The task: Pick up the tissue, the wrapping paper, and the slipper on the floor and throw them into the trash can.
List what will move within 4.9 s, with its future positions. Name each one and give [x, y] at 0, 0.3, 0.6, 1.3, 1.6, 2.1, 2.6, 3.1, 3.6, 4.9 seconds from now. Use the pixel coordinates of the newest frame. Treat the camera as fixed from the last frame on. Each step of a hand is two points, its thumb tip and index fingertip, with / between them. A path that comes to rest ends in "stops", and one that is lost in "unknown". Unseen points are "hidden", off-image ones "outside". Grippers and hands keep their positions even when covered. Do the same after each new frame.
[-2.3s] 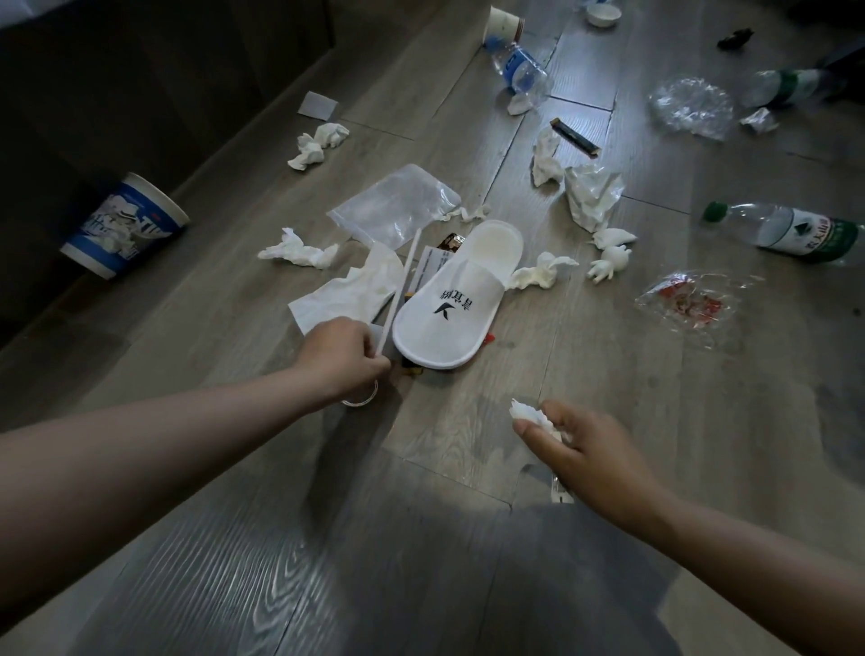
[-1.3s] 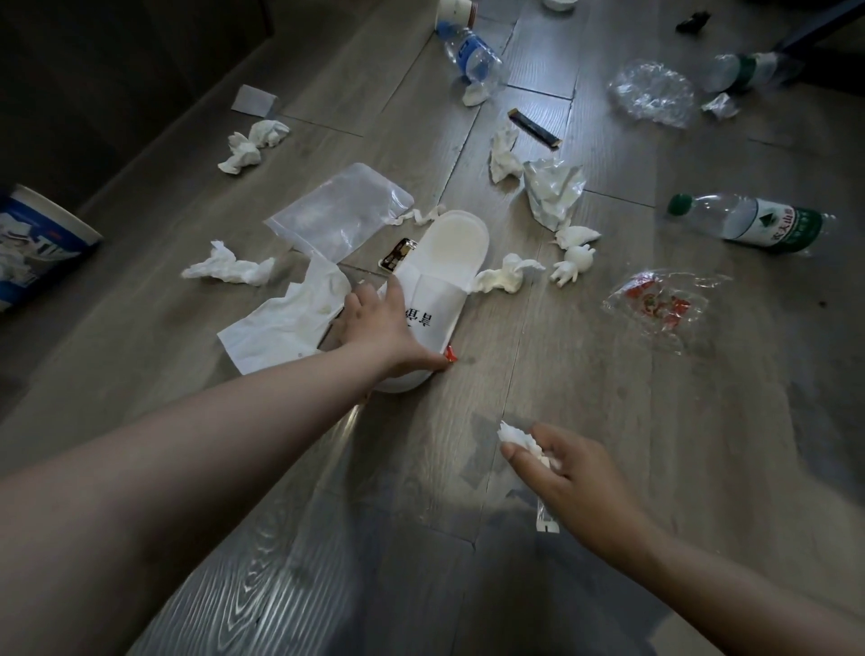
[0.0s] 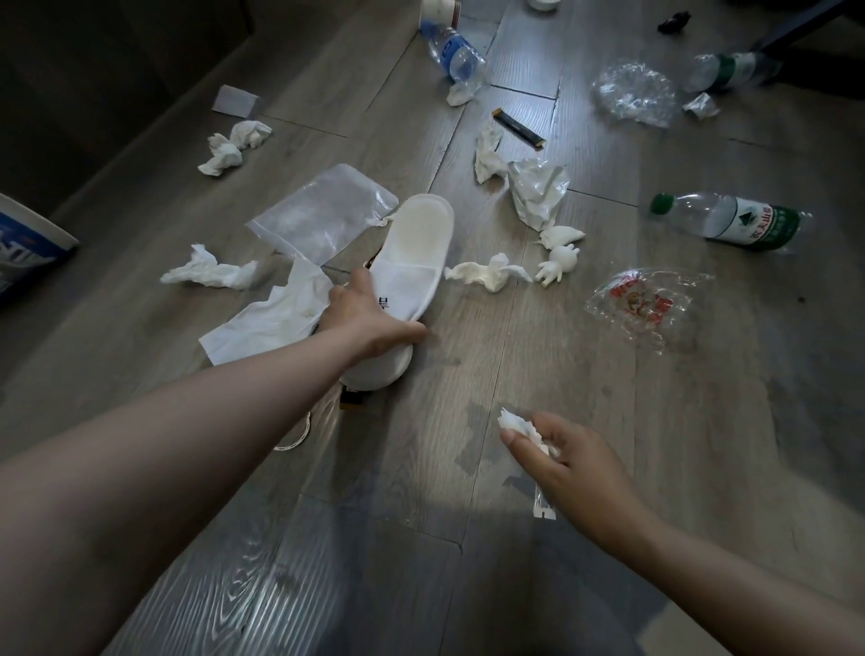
white disposable slipper: [403, 284] [392, 280] [397, 217] hidden hidden hidden hidden hidden hidden hidden
crumpled tissue with paper scraps: [523, 433] [537, 413] [666, 359] hidden hidden hidden hidden hidden hidden hidden
left hand: [425, 331]/[370, 284] [410, 330]/[358, 276] [431, 290]/[355, 245] unknown
right hand: [511, 430]/[518, 457] [519, 411]/[541, 452] [647, 337]/[635, 401] unknown

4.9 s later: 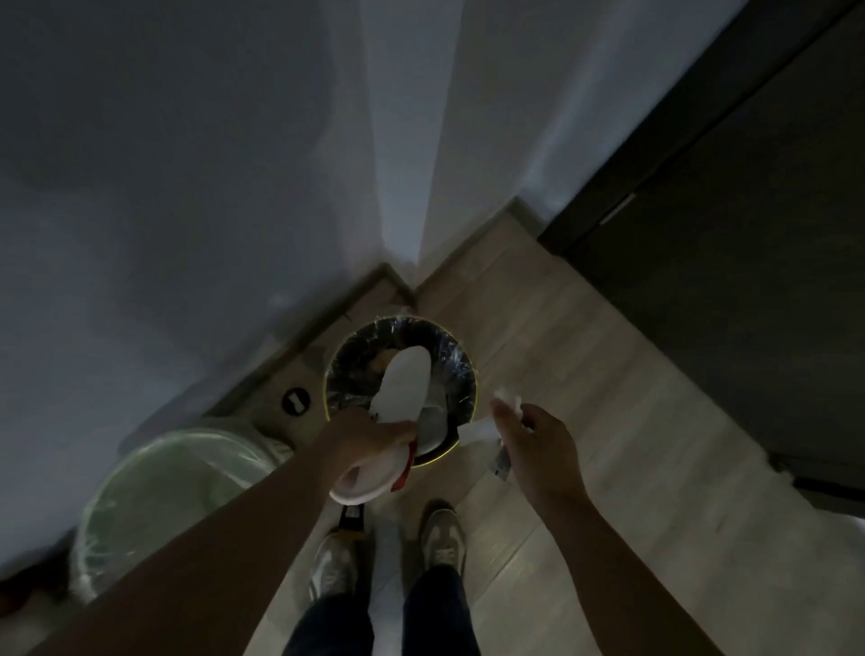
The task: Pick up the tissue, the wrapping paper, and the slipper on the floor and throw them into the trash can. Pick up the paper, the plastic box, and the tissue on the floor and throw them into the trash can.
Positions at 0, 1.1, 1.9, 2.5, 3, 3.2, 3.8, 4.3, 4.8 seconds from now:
crumpled tissue with paper scraps: [506, 411] [388, 388] hidden hidden hidden hidden hidden hidden hidden
left hand: [414, 423]/[376, 432] [365, 428]/[349, 423] outside unknown
right hand: [494, 402]/[498, 439] [394, 389]/[409, 370] [67, 437]/[83, 292] unknown

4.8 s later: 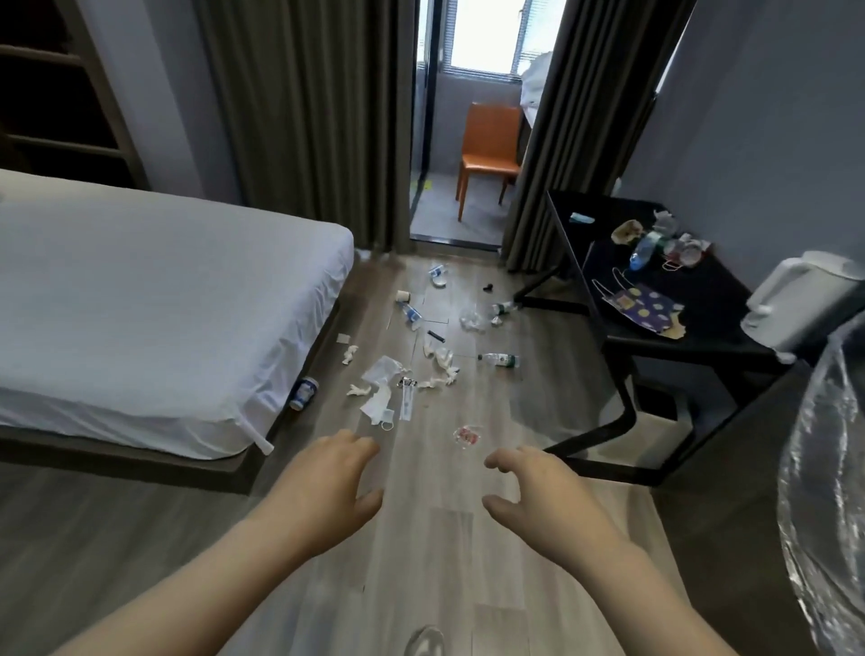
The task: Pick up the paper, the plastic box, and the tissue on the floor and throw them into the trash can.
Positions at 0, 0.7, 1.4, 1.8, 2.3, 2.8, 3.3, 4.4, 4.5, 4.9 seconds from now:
red-printed clear wrapper with tissues: [466, 437] [466, 437] [466, 437] [466, 437] [466, 437] [464, 435] [460, 430] [444, 407] stops
left hand: [389, 479]/[379, 447] [420, 304]/[415, 299] [434, 282]/[432, 282] [446, 318]/[443, 318] [433, 391]/[432, 388] [427, 405]/[429, 401] [415, 400]/[415, 394] [414, 397]/[410, 375] [413, 397]/[411, 376] [414, 397]/[403, 374]
right hand: [483, 489]/[479, 452] [474, 314]/[472, 305] [476, 300]/[478, 298] [482, 332]/[486, 326] [466, 407]/[469, 402] [464, 427]/[466, 419] [454, 418]/[455, 415] [439, 382]/[445, 370] [438, 384]/[444, 373] [443, 400]/[446, 375]

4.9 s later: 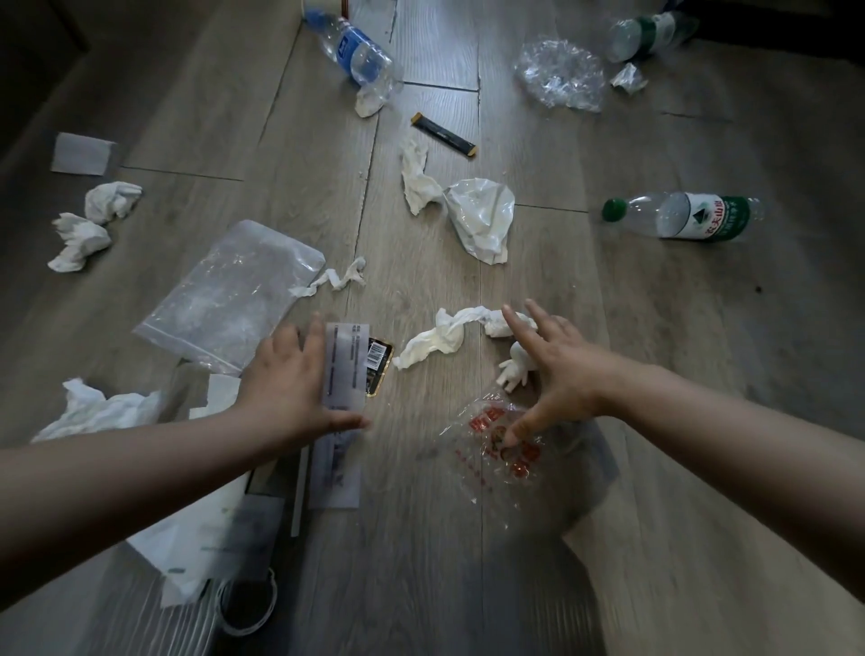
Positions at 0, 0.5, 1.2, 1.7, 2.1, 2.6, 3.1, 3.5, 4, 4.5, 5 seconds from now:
red-printed clear wrapper with tissues: [503, 444] [498, 423] [484, 419] [444, 394] [431, 397] [429, 379] [422, 342] [418, 340] [413, 349] [412, 388] [410, 389]
bunch of plastic bag and flat wrappers: [343, 390] [350, 379] [365, 364] [344, 365] [269, 342] [277, 336] [285, 328] [291, 330] [279, 337] [279, 342] [285, 321]
white straw: [301, 463] [294, 459] [305, 453] [299, 424] [271, 417] [241, 409] [232, 410] [233, 416] [230, 419] [228, 413] [241, 410]
left hand: [373, 424]/[318, 309] [360, 409]/[343, 350] [383, 398]/[346, 330] [367, 375]/[348, 346] [286, 344]/[250, 336] [301, 345]/[250, 277] [310, 342]/[322, 261] [307, 342]/[352, 282] [299, 354]/[311, 296] [265, 401]/[203, 291] [300, 353]/[215, 283]
right hand: [510, 442]/[504, 305] [500, 406]/[494, 293] [485, 395]/[472, 339] [440, 365]/[422, 295] [426, 372]/[411, 311] [427, 360]/[436, 253] [424, 327]/[430, 216] [423, 331]/[408, 234] [413, 331]/[416, 287] [409, 372]/[412, 328] [408, 375]/[410, 329]

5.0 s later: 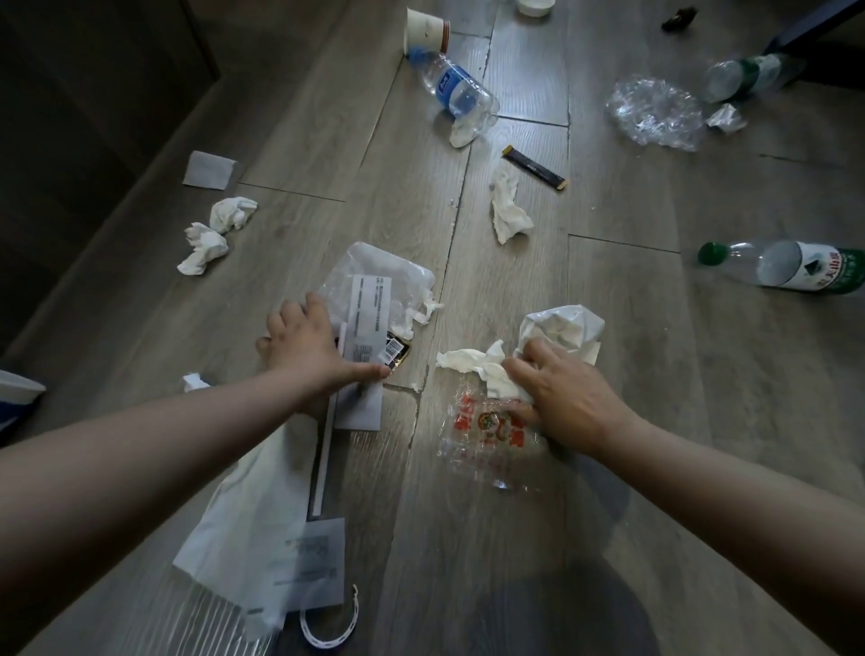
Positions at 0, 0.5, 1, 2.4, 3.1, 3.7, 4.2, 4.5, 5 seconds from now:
bunch of plastic bag and flat wrappers: [365, 335] [371, 314] [418, 291] hidden hidden hidden hidden hidden hidden
white straw: [330, 419] [338, 401] [368, 380] hidden hidden hidden hidden hidden hidden
left hand: [391, 371]/[316, 296] [385, 355]/[364, 341] [430, 323]/[414, 313] unknown
right hand: [495, 404]/[496, 358] [494, 406]/[495, 357] [510, 401]/[518, 359] unknown

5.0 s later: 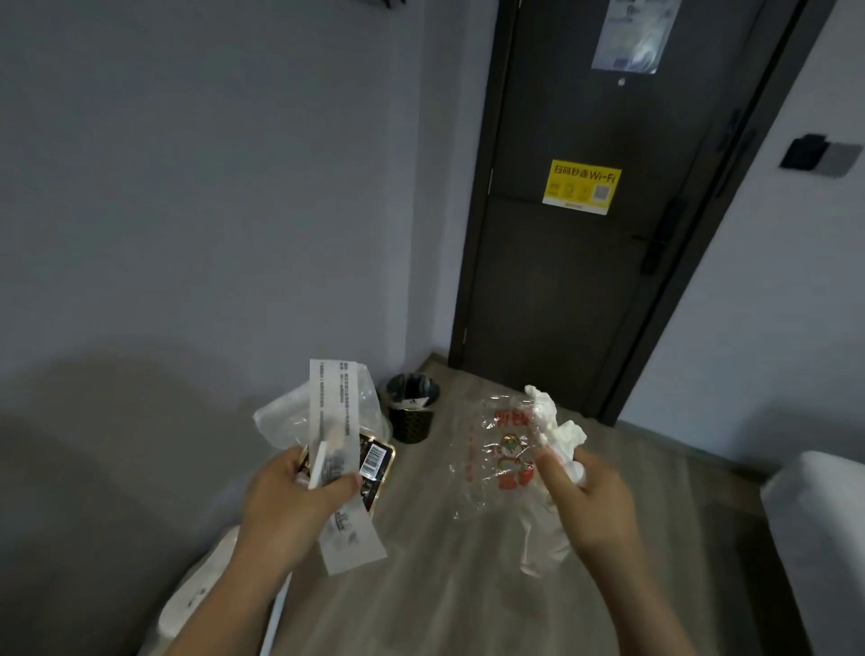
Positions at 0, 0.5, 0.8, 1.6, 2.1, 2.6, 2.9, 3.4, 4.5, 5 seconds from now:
red-printed clear wrapper with tissues: [522, 446] [482, 310] [463, 280] [456, 284] [434, 328] [408, 362] [414, 382] [416, 376] hidden hidden
bunch of plastic bag and flat wrappers: [337, 440] [379, 310] [383, 274] [409, 282] [399, 328] [387, 367] [385, 370] [400, 364] [418, 378] [418, 378]
white straw: [315, 471] [369, 321] [376, 282] [405, 291] [398, 339] [386, 376] [384, 379] [398, 372] [412, 403] [405, 371]
left hand: [358, 482]/[342, 470] [390, 327]/[381, 325] [392, 284]/[384, 284] [414, 297]/[408, 291] [405, 343]/[401, 338] [394, 379]/[389, 376] [391, 382]/[387, 379] [405, 375]/[401, 371] [412, 391]/[397, 391] [398, 362]/[400, 365]
right hand: [540, 450]/[546, 483] [496, 312]/[500, 327] [473, 281]/[477, 291] [461, 285]/[464, 290] [437, 327]/[439, 330] [409, 358]/[412, 362] [419, 379]/[422, 376] [423, 376]/[422, 373] [439, 383]/[440, 380] [439, 380]/[439, 378]

